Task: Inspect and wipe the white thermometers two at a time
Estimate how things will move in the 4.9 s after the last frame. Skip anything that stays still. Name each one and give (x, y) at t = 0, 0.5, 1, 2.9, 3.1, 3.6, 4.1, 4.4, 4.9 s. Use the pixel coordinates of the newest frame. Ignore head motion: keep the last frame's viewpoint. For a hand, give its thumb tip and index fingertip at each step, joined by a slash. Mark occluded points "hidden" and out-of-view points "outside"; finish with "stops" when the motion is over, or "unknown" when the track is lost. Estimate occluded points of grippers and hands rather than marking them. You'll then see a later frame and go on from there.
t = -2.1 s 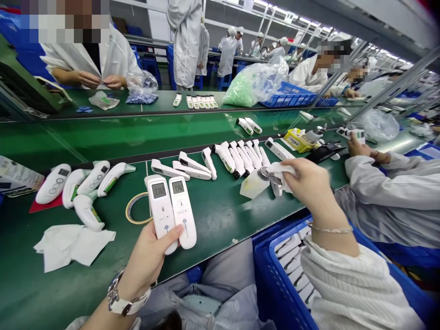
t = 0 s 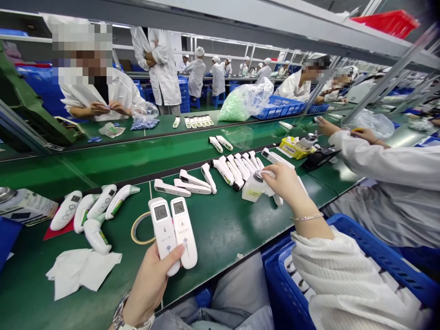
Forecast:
white infrared thermometer: (164, 235) (170, 229) (168, 228) (145, 222) (154, 225) (182, 242) (194, 237) (193, 239) (197, 246)
white infrared thermometer: (184, 232) (189, 227) (188, 226) (166, 218) (175, 222) (203, 245) (206, 237) (205, 238) (210, 245)
white wiping cloth: (269, 182) (204, 264) (208, 263) (200, 239) stops
white infrared thermometer: (216, 144) (216, 144) (216, 144) (195, 178) (227, 217) (234, 225) stops
white infrared thermometer: (225, 142) (225, 142) (225, 142) (205, 170) (234, 208) (242, 212) stops
left hand: (186, 241)/(183, 232) (191, 243)/(189, 232) (191, 242)/(189, 232) (155, 225)/(165, 223) (169, 233)/(174, 228) (198, 257)/(199, 243) (194, 254)/(193, 231) (195, 255)/(196, 232) (207, 270)/(205, 248)
right hand: (264, 173)/(262, 173) (206, 260)/(202, 262) (205, 260)/(200, 263) (208, 188)/(208, 188) (241, 229)/(238, 222) (208, 227)/(192, 231) (202, 230)/(197, 224) (201, 232)/(193, 226) (202, 243)/(201, 228)

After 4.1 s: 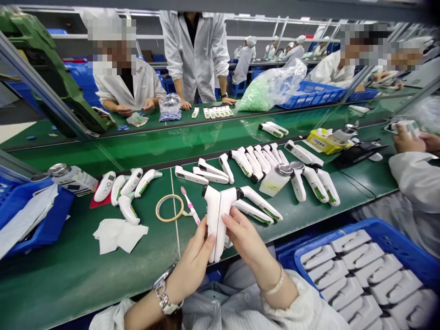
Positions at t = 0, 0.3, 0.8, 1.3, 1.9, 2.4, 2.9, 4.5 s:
white infrared thermometer: (213, 220) (212, 221) (216, 228) (205, 231) (203, 230) (209, 229) (209, 230) (223, 220)
white infrared thermometer: (225, 220) (224, 221) (229, 228) (230, 231) (234, 229) (228, 229) (230, 231) (231, 261)
left hand: (214, 234)/(212, 214) (214, 235)/(215, 215) (225, 249)/(223, 231) (212, 231)/(214, 227) (197, 220)/(213, 233) (213, 234)/(215, 222) (214, 237)/(213, 226) (216, 239)/(238, 241)
right hand: (222, 213)/(217, 208) (221, 215)/(213, 210) (222, 225)/(219, 213) (234, 214)/(222, 213) (238, 210)/(227, 211) (230, 223)/(226, 208) (231, 225)/(227, 207) (231, 224)/(224, 226)

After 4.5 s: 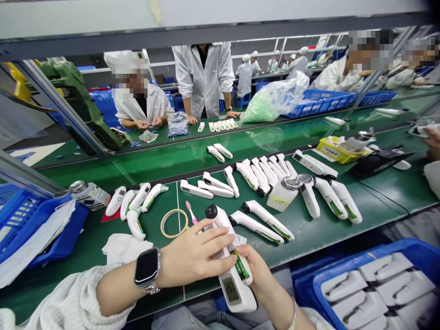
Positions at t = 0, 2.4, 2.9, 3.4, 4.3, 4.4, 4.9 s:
white infrared thermometer: (214, 153) hidden hidden (225, 259) (218, 276) stops
white infrared thermometer: (223, 150) hidden (244, 254) (246, 265) (239, 276) (241, 278) (242, 284)
right hand: (234, 244)/(227, 246) (314, 277)/(299, 251) (245, 243)/(244, 222) (253, 237)/(236, 235) (227, 276)/(227, 257) (233, 267)/(229, 253) (248, 247)/(230, 246)

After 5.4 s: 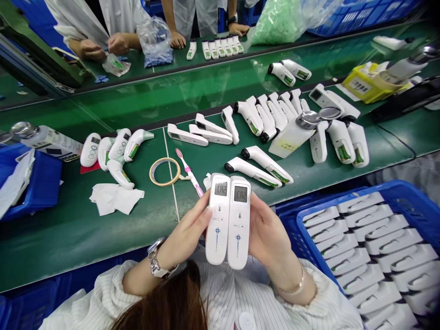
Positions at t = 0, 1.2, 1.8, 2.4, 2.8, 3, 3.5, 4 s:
white wiping cloth: (207, 182) (207, 182) (207, 182) (207, 182) (233, 197) (223, 206) (228, 203) (225, 209)
white infrared thermometer: (217, 219) (219, 205) (220, 204) (199, 194) (195, 190) stops
white infrared thermometer: (239, 223) (238, 213) (239, 211) (216, 193) (210, 187) (211, 182) stops
left hand: (211, 209)/(215, 189) (226, 235)/(214, 182) (227, 237)/(215, 182) (211, 213)/(197, 179) (206, 203)/(191, 173) stops
right hand: (248, 192)/(228, 191) (250, 190)/(232, 185) (251, 190)/(234, 185) (245, 181)/(240, 171) (231, 193)/(220, 187) (221, 202)/(211, 197) (219, 198)/(211, 192) (214, 200)/(210, 198)

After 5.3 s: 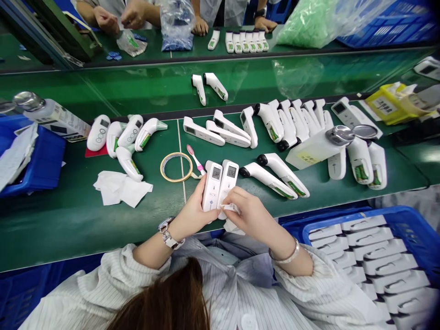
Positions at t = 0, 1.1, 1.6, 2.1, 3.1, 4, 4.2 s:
white wiping cloth: (230, 217) hidden (252, 191) stops
white infrared thermometer: (212, 188) (207, 192) (211, 190) (210, 192) (232, 215) stops
white infrared thermometer: (228, 185) (221, 202) (227, 192) (226, 195) (264, 219) (246, 221) (247, 220)
white infrared thermometer: (199, 89) (165, 85) (172, 87) (393, 186) (332, 177) stops
white infrared thermometer: (217, 86) (181, 79) (187, 79) (416, 198) (346, 174) stops
left hand: (221, 209)/(209, 172) (215, 215)/(207, 172) (218, 204)/(204, 178) (220, 197)/(203, 177) (241, 242)/(227, 187) (229, 220)/(233, 198) (235, 225)/(233, 198)
right hand: (228, 205)/(226, 206) (172, 97)/(183, 93) (190, 96)/(197, 101) (411, 213)/(381, 202) (289, 225)/(255, 200) (249, 214)/(237, 204) (254, 208)/(238, 199)

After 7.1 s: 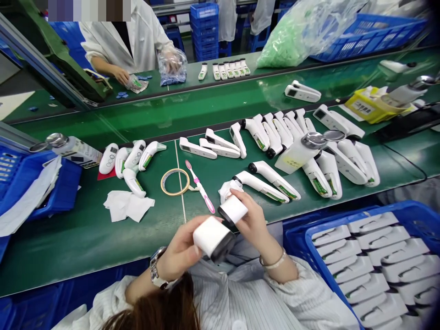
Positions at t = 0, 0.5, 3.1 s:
white infrared thermometer: (233, 211) (268, 209) hidden
left hand: (200, 247)/(220, 220) (212, 256)/(214, 220) unknown
right hand: (232, 211)/(229, 191) (251, 244)/(240, 216) outside

